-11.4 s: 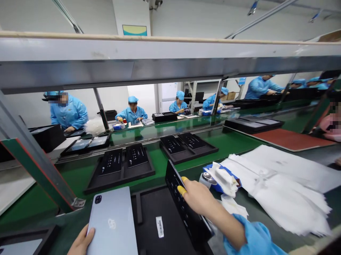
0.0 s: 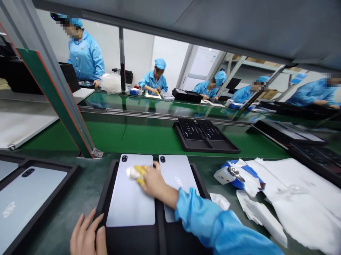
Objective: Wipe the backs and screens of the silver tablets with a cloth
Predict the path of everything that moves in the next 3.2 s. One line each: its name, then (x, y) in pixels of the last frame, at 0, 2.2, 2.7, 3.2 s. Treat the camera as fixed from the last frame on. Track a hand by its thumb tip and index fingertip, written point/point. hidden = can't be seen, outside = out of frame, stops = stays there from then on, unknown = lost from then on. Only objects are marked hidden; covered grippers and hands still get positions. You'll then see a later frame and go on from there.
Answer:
silver tablet: (132, 193) (132, 193) (139, 187) (145, 182)
silver tablet: (178, 181) (178, 181) (179, 182) (204, 174)
white wiping cloth: (133, 173) (260, 173) (270, 181) (270, 181)
right hand: (139, 181)/(135, 170) (256, 171)/(260, 167) (157, 195)/(160, 173) (217, 181)/(214, 180)

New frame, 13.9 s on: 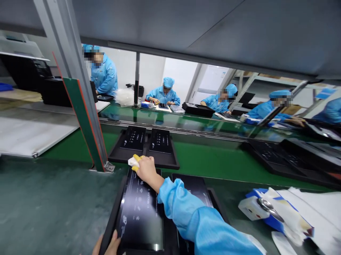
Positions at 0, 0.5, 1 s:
white wiping cloth: (133, 163) (134, 177) (125, 222)
right hand: (134, 166)/(138, 163) (133, 190)/(136, 183) (132, 229)/(129, 213)

